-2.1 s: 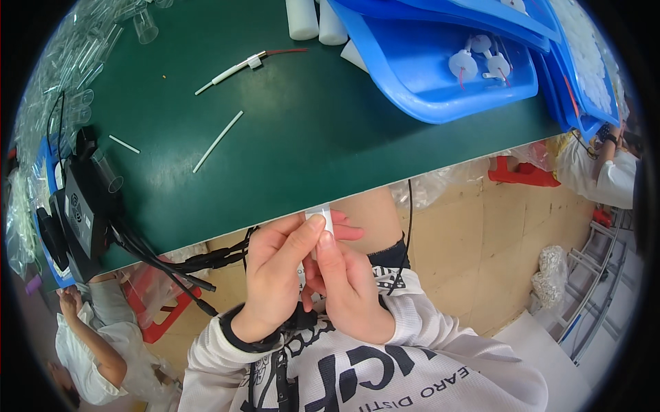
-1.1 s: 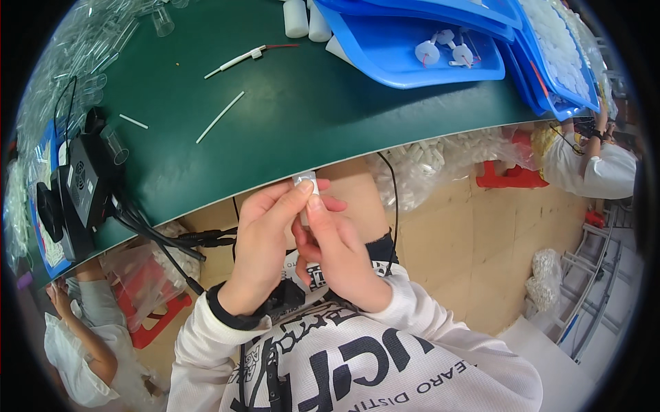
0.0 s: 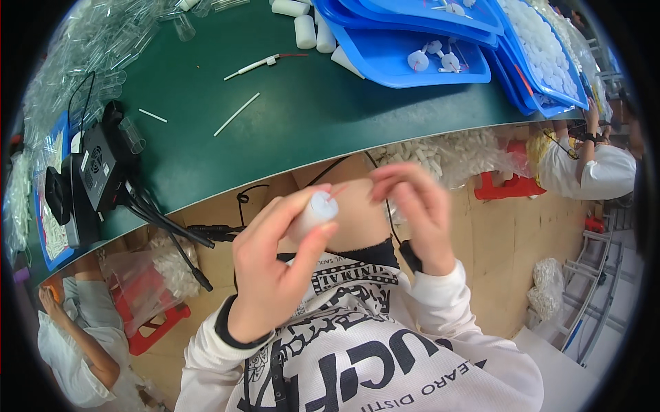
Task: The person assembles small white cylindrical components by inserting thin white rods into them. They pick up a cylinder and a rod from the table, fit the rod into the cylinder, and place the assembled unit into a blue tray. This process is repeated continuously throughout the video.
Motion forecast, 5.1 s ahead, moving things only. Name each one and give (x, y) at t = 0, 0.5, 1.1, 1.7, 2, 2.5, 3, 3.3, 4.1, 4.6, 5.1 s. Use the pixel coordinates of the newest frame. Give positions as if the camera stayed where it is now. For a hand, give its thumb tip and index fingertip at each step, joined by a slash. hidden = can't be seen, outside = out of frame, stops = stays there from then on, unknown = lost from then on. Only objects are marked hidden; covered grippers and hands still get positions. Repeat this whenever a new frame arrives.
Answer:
white cylinder in clear tube with wired cap: (316, 213) (349, 269) (355, 246) (338, 216) (375, 190) hidden hidden hidden hidden hidden hidden
white foam cylinder: hidden hidden hidden hidden hidden hidden hidden hidden (324, 193) (352, 230) (353, 203)
thin white rod with round cap and red wires: hidden hidden hidden hidden hidden hidden hidden hidden (416, 184) (403, 221) (392, 204)
left hand: (329, 225)/(320, 193) (349, 274)/(342, 243) (326, 254)/(337, 238) (325, 236)/(295, 215) (359, 206)/(355, 185) outside/(164, 9) outside outside (324, 221)/(314, 171) (322, 217)/(341, 208) (351, 212)/(343, 188)
right hand: (394, 189)/(379, 175) (371, 278)/(362, 255) (359, 259)/(363, 219) (369, 237)/(371, 196) (392, 211)/(396, 185) (412, 167)/(421, 163) (441, 190)/(441, 192) outside (420, 180)/(428, 168) (407, 228)/(419, 215) (392, 226)/(395, 182)

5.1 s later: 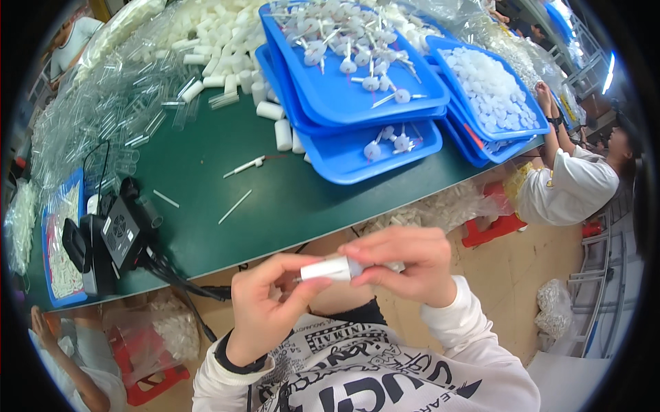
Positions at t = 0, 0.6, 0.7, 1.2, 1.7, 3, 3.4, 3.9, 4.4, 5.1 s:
white foam cylinder: (325, 271) (357, 242) (359, 247) (342, 255) (334, 262) (324, 279) (320, 294) (323, 293) (323, 292) (300, 273)
thin white rod with round cap and red wires: (353, 269) (388, 240) (390, 244) (372, 248) (357, 251) (341, 270) (344, 274) (346, 280) (344, 281) (300, 255)
clear plastic tube: hidden (305, 259) (306, 263) (308, 266) (326, 266) (321, 280) (317, 295) (321, 295) (320, 294) (300, 275)
left hand: (324, 277)/(318, 260) (327, 266)/(322, 236) (323, 272)/(319, 238) (329, 275)/(318, 237) (330, 276)/(323, 253) (323, 282)/(334, 264) (325, 291)/(334, 275) (328, 303)/(340, 275) (332, 301)/(331, 272) (297, 269)/(309, 256)
right hand: (356, 285)/(352, 253) (356, 254)/(370, 237) (360, 256)/(373, 240) (350, 266)/(358, 246) (365, 263)/(359, 237) (361, 287)/(352, 261) (350, 302)/(346, 280) (357, 297)/(346, 271) (355, 279)/(344, 271) (329, 277)/(324, 281)

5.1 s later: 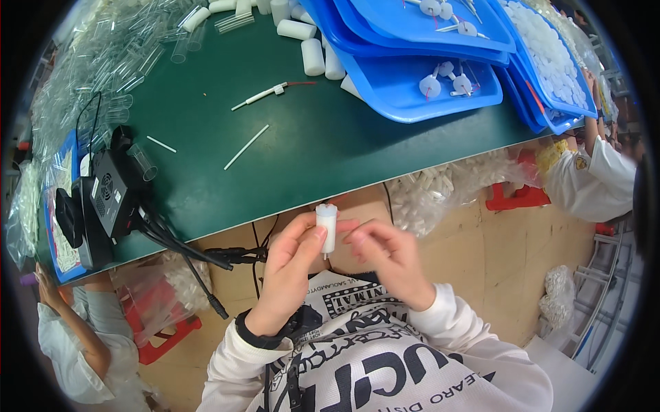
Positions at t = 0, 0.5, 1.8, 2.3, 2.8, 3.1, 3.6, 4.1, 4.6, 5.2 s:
white foam cylinder: (326, 232) (331, 226) (327, 227) (323, 225) (364, 283) (367, 278) (364, 265) hidden hidden hidden
thin white rod with round cap and red wires: (327, 210) (327, 216) (326, 218) (325, 214) (376, 278) (376, 274) (394, 257) hidden hidden hidden
clear plastic tube: (326, 235) (332, 228) (328, 231) (322, 228) (363, 283) (366, 279) (360, 266) hidden hidden hidden
left hand: (322, 229)/(337, 211) (320, 228)/(335, 212) (324, 224)/(329, 215) (329, 232)/(318, 214) (357, 283)/(362, 270) (356, 283)/(367, 271) (361, 280)/(334, 267) (377, 287)/(377, 246) (185, 22)/(165, 31) (207, 14)/(193, 11)
right hand: (359, 237)/(352, 240) (334, 237)/(318, 237) (344, 226)/(321, 258) (343, 217)/(310, 234) (380, 282)/(376, 259) (378, 288)/(376, 263) (390, 275)/(386, 243) (435, 183)/(436, 175) (420, 170)/(429, 166) (489, 183)/(489, 180)

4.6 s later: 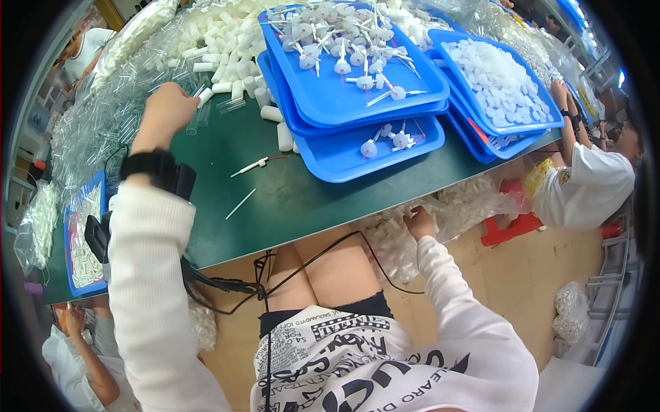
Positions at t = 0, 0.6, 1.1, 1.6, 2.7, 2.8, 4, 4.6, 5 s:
white foam cylinder: hidden hidden hidden (237, 233) (293, 243) (294, 245) (322, 262) (319, 270) (353, 245)
thin white rod with round cap and red wires: hidden hidden hidden hidden (359, 228) (361, 229) (344, 246) (344, 260) (380, 246)
clear plastic tube: hidden hidden hidden hidden (238, 259) (239, 260) (267, 289) (267, 296) (299, 265)
left hand: (198, 102)/(183, 105) (214, 93)/(203, 90) (275, 93)/(268, 85) (202, 241)/(167, 227) (276, 254)/(250, 253) (278, 254)/(252, 254) (314, 273)/(281, 275) (317, 283)/(285, 282) (318, 267)/(304, 255)
right hand: (405, 217)/(414, 213) (446, 218)/(447, 216) (366, 72)/(385, 68) (366, 72)/(381, 62) (372, 235)/(346, 223) (375, 237)/(347, 226) (344, 266)/(347, 249) (345, 273)/(346, 240) (356, 257)/(355, 233)

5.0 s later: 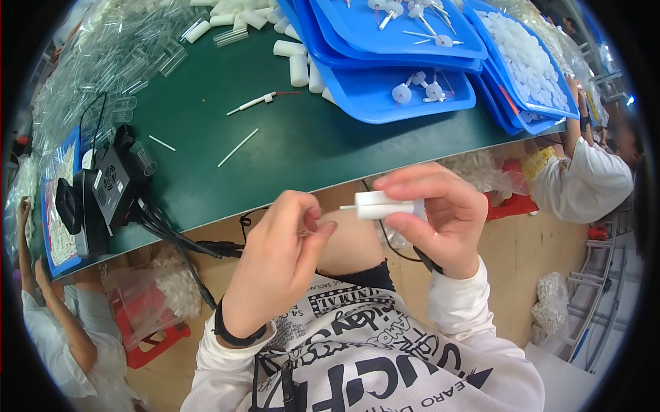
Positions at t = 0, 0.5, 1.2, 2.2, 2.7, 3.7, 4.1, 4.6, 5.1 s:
white foam cylinder: (384, 205) (349, 222) (339, 234) (346, 262) (339, 267) (335, 276) (340, 281) (327, 262) (328, 258)
thin white rod with round cap and red wires: (418, 209) (391, 218) (360, 228) (361, 259) (365, 265) (359, 256) (358, 273) (339, 253) (333, 240)
clear plastic tube: (307, 229) (325, 226) (332, 237) (342, 263) (335, 269) (331, 279) (337, 283) (326, 264) (327, 261)
left hand: (331, 231)/(314, 216) (341, 239)/(328, 218) (342, 247)/(335, 217) (339, 276)/(346, 242) (348, 282)/(344, 241) (350, 287)/(354, 263) (344, 284)/(357, 290) (332, 266)/(343, 268) (314, 241)/(347, 259)
right hand: (386, 221)/(388, 190) (365, 230)/(366, 216) (375, 235)/(373, 221) (367, 268)/(365, 249) (366, 274)/(362, 245) (356, 276)/(360, 249) (357, 296)/(356, 260) (346, 275)/(341, 242) (333, 271)/(328, 227)

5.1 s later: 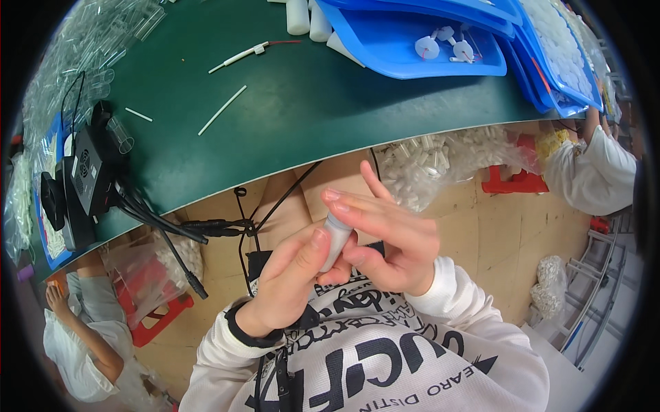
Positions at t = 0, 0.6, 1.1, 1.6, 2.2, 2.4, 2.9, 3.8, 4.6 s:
white foam cylinder: (333, 244) (326, 239) (345, 243) (368, 201) (398, 172) (408, 171) hidden hidden hidden
thin white rod with round cap and red wires: (339, 221) (345, 224) (356, 238) (400, 201) (425, 171) (433, 171) hidden hidden hidden
clear plastic tube: (332, 247) (323, 241) (343, 244) (364, 200) (394, 173) (404, 171) hidden hidden hidden
left hand: (316, 224)/(356, 243) (347, 249)/(337, 229) (339, 245)/(330, 218) (345, 216)/(338, 197) (379, 188)/(374, 176) (388, 189)/(383, 172) (165, 27)/(166, 6) outside unknown
right hand: (339, 258)/(335, 208) (399, 222)/(396, 173) (339, 263)/(348, 218) (377, 221)/(397, 177) (405, 180)/(433, 151) (411, 182)/(439, 152) (431, 146)/(435, 142) (491, 143)/(496, 130) outside

